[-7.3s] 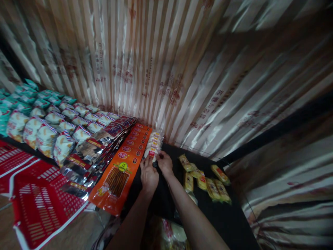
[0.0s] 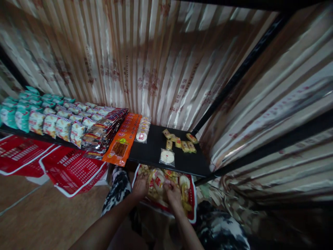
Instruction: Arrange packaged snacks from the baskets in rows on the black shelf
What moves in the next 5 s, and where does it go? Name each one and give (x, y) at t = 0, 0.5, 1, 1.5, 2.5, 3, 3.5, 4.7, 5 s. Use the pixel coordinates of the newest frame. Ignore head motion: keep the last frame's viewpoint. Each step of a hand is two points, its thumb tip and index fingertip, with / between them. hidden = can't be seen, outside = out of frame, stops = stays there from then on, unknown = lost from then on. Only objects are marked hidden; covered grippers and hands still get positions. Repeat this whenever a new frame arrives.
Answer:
round white cake packet with red label: (157, 180) (163, 177) (151, 154) (142, 144) (141, 140) (141, 140) (141, 140) (141, 140) hidden
round white cake packet with red label: (167, 158) (167, 158) (167, 158) (167, 158) (167, 158) (166, 161) (168, 162) (143, 150) (140, 147)
left hand: (147, 182)/(148, 175) (158, 175)/(161, 170) (146, 154)/(147, 151) (141, 153)/(143, 143) (141, 152)/(145, 145) (156, 170)/(161, 163) (157, 168)/(154, 159) (139, 162)/(142, 153) (139, 157)/(142, 148)
right hand: (165, 183)/(163, 183) (167, 169)/(166, 169) (153, 155)/(154, 157) (144, 143)/(144, 144) (152, 146)/(152, 145) (169, 170)/(166, 161) (171, 164)/(169, 164) (144, 148)/(145, 148) (143, 143)/(145, 143)

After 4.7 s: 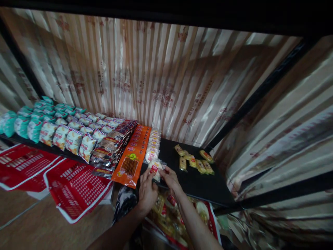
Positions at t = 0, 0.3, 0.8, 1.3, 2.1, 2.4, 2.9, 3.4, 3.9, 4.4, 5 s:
round white cake packet with red label: (156, 169) (152, 165) (152, 163) (151, 163) (151, 163) (151, 163) (151, 163) (151, 163) hidden hidden hidden
round white cake packet with red label: hidden hidden hidden hidden (170, 198) (175, 204) (173, 212) (163, 186) (152, 169) (153, 165) (152, 161)
left hand: (152, 185)/(155, 173) (152, 179)/(154, 167) (152, 177)/(152, 166) (168, 204)/(169, 202) (166, 219)/(166, 212) (163, 211)/(166, 203) (168, 211)/(169, 199) (157, 187)/(155, 174) (152, 184)/(153, 170) (152, 178)/(152, 167) (151, 173)/(152, 163)
right hand: (158, 169)/(158, 168) (155, 162)/(157, 161) (157, 161)/(159, 160) (175, 197)/(173, 198) (174, 199)/(176, 197) (180, 205)/(182, 204) (181, 219)/(181, 216) (166, 186)/(166, 188) (156, 172)/(156, 172) (157, 168)/(156, 167) (157, 164)/(157, 164)

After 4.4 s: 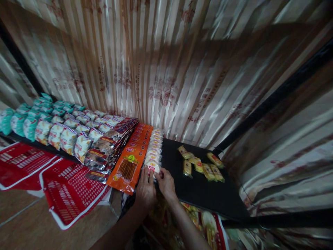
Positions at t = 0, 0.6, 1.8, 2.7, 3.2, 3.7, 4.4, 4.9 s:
round white cake packet with red label: hidden hidden hidden hidden (177, 219) (180, 222) (180, 156) (171, 140)
left hand: (150, 184)/(152, 171) (150, 178)/(152, 166) (159, 225)/(161, 211) (157, 229)/(159, 212) (162, 227)/(164, 215) (173, 225)/(170, 206) (177, 170)/(172, 157) (175, 147)/(171, 143)
right hand: (157, 173)/(155, 172) (157, 168)/(158, 167) (169, 225)/(168, 226) (172, 215)/(170, 210) (189, 219)/(187, 213) unknown

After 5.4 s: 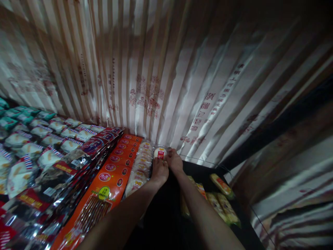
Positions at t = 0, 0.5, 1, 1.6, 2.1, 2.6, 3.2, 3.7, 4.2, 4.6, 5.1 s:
round white cake packet with red label: hidden hidden hidden outside outside outside outside (171, 225) (173, 177) (165, 166) (161, 158)
left hand: (165, 162)/(161, 159) (170, 171)/(171, 167) outside outside outside outside outside (161, 221)/(160, 197) (167, 190)/(167, 178) (168, 182)/(164, 171) (166, 169)/(165, 164)
right hand: (168, 156)/(168, 152) (191, 174)/(187, 169) outside outside outside outside outside (182, 225)/(177, 224) unknown

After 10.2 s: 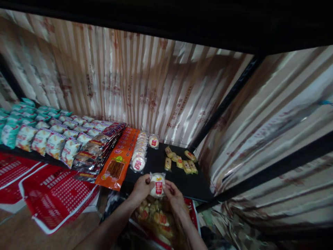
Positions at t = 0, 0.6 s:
round white cake packet with red label: (158, 185) (157, 152)
left hand: (156, 183)/(156, 182) (158, 155)/(158, 152)
right hand: (163, 187)/(162, 183) (161, 154)/(161, 155)

